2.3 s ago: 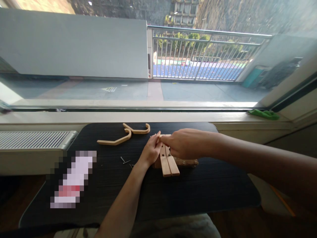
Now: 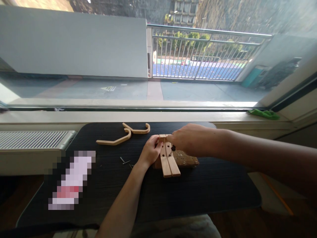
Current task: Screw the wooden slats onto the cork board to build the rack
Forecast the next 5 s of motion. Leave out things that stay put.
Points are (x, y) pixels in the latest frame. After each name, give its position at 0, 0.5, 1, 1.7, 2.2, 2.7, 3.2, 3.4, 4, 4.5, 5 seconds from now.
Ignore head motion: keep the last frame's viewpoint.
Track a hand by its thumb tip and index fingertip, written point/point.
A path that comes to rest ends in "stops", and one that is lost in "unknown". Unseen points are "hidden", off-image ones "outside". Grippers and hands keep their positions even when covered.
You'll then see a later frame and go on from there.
right hand: (181, 144)/(173, 149) (174, 148)/(164, 148) (172, 149)/(164, 149) (169, 145)/(168, 149) (168, 146)/(170, 146) (179, 145)/(172, 146) (179, 145)/(178, 144) (180, 146)/(179, 145) (170, 147)/(170, 148) (173, 149)/(172, 148) (170, 153)/(168, 154)

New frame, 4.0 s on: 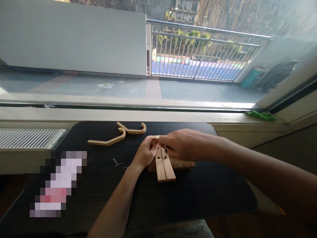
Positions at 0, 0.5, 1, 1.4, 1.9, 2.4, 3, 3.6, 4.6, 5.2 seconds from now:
small black screwdriver: (166, 150) (168, 152) (165, 154) (166, 153) (165, 148) hidden hidden (167, 145) (170, 144) (170, 146)
right hand: (165, 149)/(165, 150) (168, 152)/(167, 151) (165, 156)/(163, 157) (165, 154)/(163, 154) (164, 151)/(163, 150) (165, 151)/(171, 154) (164, 148)/(165, 148) (169, 148)/(169, 151) (164, 145)/(171, 154) (166, 145)/(172, 154)

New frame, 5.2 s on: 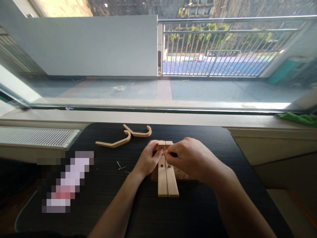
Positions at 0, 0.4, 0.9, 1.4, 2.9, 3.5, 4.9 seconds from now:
small black screwdriver: (173, 155) (174, 155) (172, 159) (170, 162) (168, 163) hidden (170, 163)
right hand: (169, 154)/(175, 164) (168, 156)/(175, 164) (167, 159)/(175, 165) (178, 159)/(170, 158) (168, 163)/(165, 158) (171, 162)/(171, 167) (172, 163)/(168, 158)

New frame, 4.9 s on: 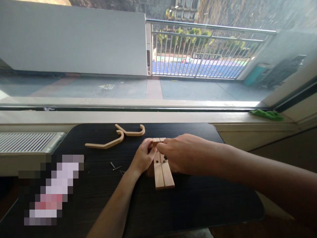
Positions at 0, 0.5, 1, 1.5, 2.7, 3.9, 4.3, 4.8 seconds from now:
right hand: (168, 157)/(163, 153) (172, 155)/(167, 152) (170, 158)/(163, 155) (171, 159)/(161, 157) (169, 161)/(164, 161) (167, 157)/(165, 157) (165, 157)/(167, 157) (166, 158)/(164, 153)

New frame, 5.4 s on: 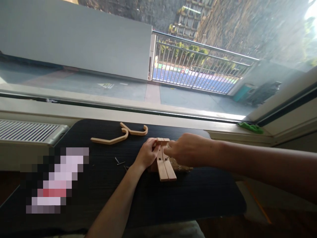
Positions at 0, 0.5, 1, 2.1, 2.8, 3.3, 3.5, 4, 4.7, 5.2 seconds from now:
small black screwdriver: hidden hidden hidden hidden hidden hidden (169, 154) hidden hidden (174, 147)
left hand: (159, 144)/(161, 143) (158, 144)/(160, 136) (158, 144)/(161, 139) (159, 143)/(161, 144) stops

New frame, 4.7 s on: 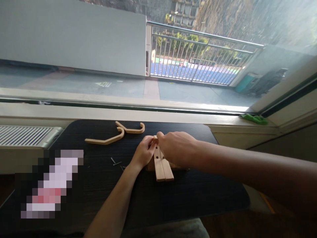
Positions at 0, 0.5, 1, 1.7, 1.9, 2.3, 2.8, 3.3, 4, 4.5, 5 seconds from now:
small black screwdriver: hidden (171, 145) (167, 139) (170, 144) (168, 148) (167, 148) (175, 149) (169, 151) (166, 151) (168, 148) hidden
right hand: (166, 149)/(162, 143) (168, 150)/(164, 154) (164, 143)/(161, 145) (162, 142)/(161, 144) (160, 149)/(160, 152) (165, 146)/(163, 158) (167, 138)/(169, 150) (166, 138)/(169, 150) (165, 142)/(163, 154) (163, 144)/(154, 150) (159, 134)/(168, 148)

